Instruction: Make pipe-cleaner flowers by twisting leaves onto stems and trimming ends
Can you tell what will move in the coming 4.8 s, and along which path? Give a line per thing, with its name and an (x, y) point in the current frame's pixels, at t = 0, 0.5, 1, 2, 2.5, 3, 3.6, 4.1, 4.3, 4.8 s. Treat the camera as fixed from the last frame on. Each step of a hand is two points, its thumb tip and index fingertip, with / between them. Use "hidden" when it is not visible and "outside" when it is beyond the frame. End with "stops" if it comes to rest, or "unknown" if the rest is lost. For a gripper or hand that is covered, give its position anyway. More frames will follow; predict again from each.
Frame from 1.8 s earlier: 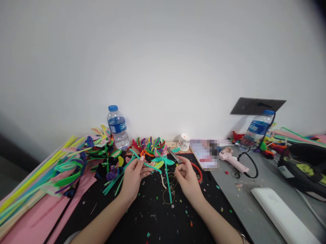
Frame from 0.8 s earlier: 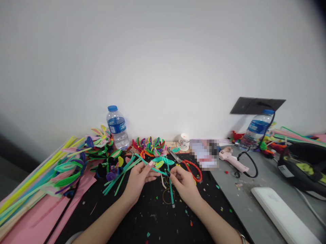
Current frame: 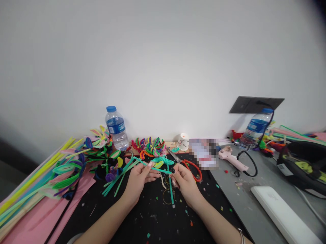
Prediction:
teal pipe cleaner: (153, 168) (155, 171) (161, 181) (163, 176) (163, 178) (163, 173) (167, 173) (161, 175) (153, 167) (153, 167)
teal pipe cleaner: (171, 188) (171, 188) (171, 188) (171, 188) (171, 188) (171, 188) (171, 188) (171, 188) (171, 188) (169, 177)
left hand: (154, 162)/(153, 168) (156, 164)/(154, 172) (160, 177)/(164, 181) (162, 179)/(165, 168) (159, 177)/(165, 167) (158, 174)/(164, 169) (159, 177)/(165, 173) (160, 169)/(161, 173) (155, 165)/(156, 172) (157, 167)/(157, 173)
right hand: (172, 168)/(175, 177) (168, 174)/(170, 175) (169, 173)/(171, 173) (171, 170)/(172, 172) (170, 171)/(171, 172) (170, 170)/(172, 175) (173, 168)/(174, 172) (169, 173)/(170, 177) (173, 169)/(173, 174) (172, 180)/(168, 171)

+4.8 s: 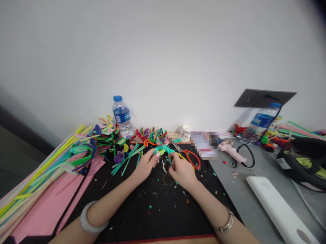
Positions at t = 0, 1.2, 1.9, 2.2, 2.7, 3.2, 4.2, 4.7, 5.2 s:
teal pipe cleaner: (156, 153) (160, 158) (157, 152) (155, 152) (155, 152) (155, 155) (164, 170) stops
teal pipe cleaner: (170, 163) (164, 161) (160, 153) (158, 154) (158, 153) (157, 156) (165, 170) (166, 173) (167, 173)
left hand: (159, 153)/(159, 159) (158, 153)/(165, 156) (151, 148)/(155, 152) (150, 147)/(154, 152) (148, 146)/(153, 151) (155, 151)/(161, 157) (165, 167)/(163, 176) (162, 175)/(159, 181) (161, 175)/(158, 181)
right hand: (173, 166)/(169, 158) (169, 166)/(165, 163) (174, 159)/(172, 158) (171, 162)/(168, 158) (172, 161)/(170, 153) (171, 163)/(167, 162) (172, 161)/(172, 160) (167, 165)/(165, 164) (169, 164)/(166, 161)

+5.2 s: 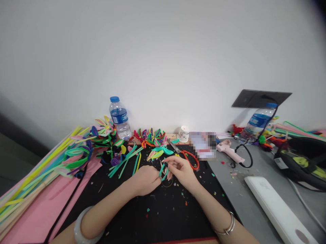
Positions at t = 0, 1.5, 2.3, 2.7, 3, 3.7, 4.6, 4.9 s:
teal pipe cleaner: (162, 171) (167, 161) (167, 160) (166, 160) (166, 160) (169, 163) (166, 158) (170, 169)
teal pipe cleaner: (165, 175) (169, 164) (168, 162) (167, 162) (167, 162) (169, 164) (167, 159) (172, 170)
left hand: (159, 177)/(156, 183) (162, 168)/(157, 173) (161, 165)/(156, 173) (162, 165)/(158, 172) (160, 164)/(163, 165) (158, 165)/(163, 169) (159, 158)/(156, 166) (164, 168)/(159, 177)
right hand: (167, 165)/(164, 162) (176, 154)/(176, 156) (178, 152)/(176, 156) (173, 156)/(174, 161) (175, 154)/(176, 159) (176, 159)/(179, 163) (171, 163)/(172, 162) (168, 171)/(165, 167)

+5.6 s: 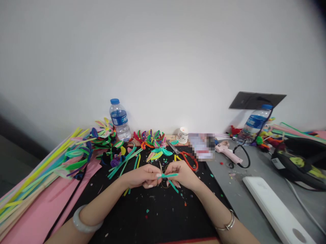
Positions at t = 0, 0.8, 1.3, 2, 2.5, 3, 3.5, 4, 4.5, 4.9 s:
teal pipe cleaner: (167, 176) (163, 173) (165, 170) (164, 163) (166, 169) (169, 166) (168, 167) (160, 159) (165, 164) (161, 159)
teal pipe cleaner: (170, 181) (167, 183) (169, 178) (169, 168) (170, 171) (167, 170) (170, 175) (163, 159) (167, 166) (160, 161)
left hand: (163, 175)/(159, 184) (162, 178)/(159, 186) (164, 172)/(161, 180) (163, 165)/(161, 175) (163, 166)/(160, 176) (164, 171)/(162, 179) (162, 171)/(162, 178) (159, 159)/(163, 157) (163, 165)/(164, 161) (162, 163)/(160, 158)
right hand: (164, 177)/(168, 177) (161, 178)/(167, 182) (162, 171)/(168, 178) (169, 160)/(169, 167) (165, 169)/(163, 168) (166, 168)/(166, 175) (165, 167)/(168, 175) (166, 163)/(167, 162) (163, 170)/(160, 170) (164, 168)/(164, 166)

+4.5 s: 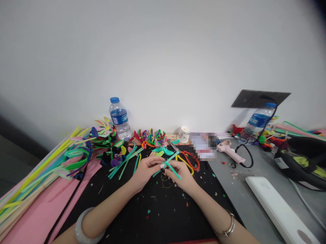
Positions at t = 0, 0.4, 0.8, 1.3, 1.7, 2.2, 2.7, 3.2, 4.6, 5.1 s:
teal pipe cleaner: (166, 164) (162, 159) (161, 160) (160, 161) (161, 166) (166, 172) (165, 170) (165, 162) stops
teal pipe cleaner: (169, 166) (161, 161) (160, 164) (161, 167) (162, 172) (165, 179) (163, 180) (163, 173) (167, 165) (167, 166)
left hand: (164, 165)/(165, 161) (163, 163)/(161, 158) (162, 162)/(163, 158) (159, 157)/(160, 158) (162, 162)/(159, 165) (167, 178)/(166, 174) (166, 176)/(165, 172) (164, 167)/(162, 166) (164, 165)/(164, 163) (164, 167)/(166, 161)
right hand: (164, 170)/(162, 170) (166, 168)/(165, 166) (168, 162)/(167, 164) (167, 164)/(165, 165) (166, 165)/(166, 167) (173, 158)/(173, 158) (176, 158)/(173, 155) (178, 153)/(176, 152) (173, 158)/(171, 158) (174, 156)/(174, 160)

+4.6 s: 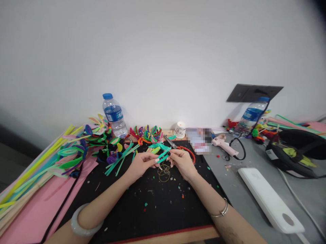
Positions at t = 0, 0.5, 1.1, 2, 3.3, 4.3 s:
teal pipe cleaner: (162, 156) (163, 157) (164, 156) (165, 155) (161, 165) (160, 167)
teal pipe cleaner: (163, 160) (164, 160) (165, 158) (165, 157) (161, 166) (159, 169)
left hand: (160, 160)/(160, 158) (160, 162)/(162, 156) (159, 161)/(162, 159) (157, 159)/(162, 157) (160, 165)/(158, 176) (163, 163)/(161, 176)
right hand: (169, 153)/(167, 153) (170, 151)/(170, 155) (169, 152)/(170, 157) (170, 151)/(172, 157) (164, 159)/(167, 170) (169, 155)/(171, 165)

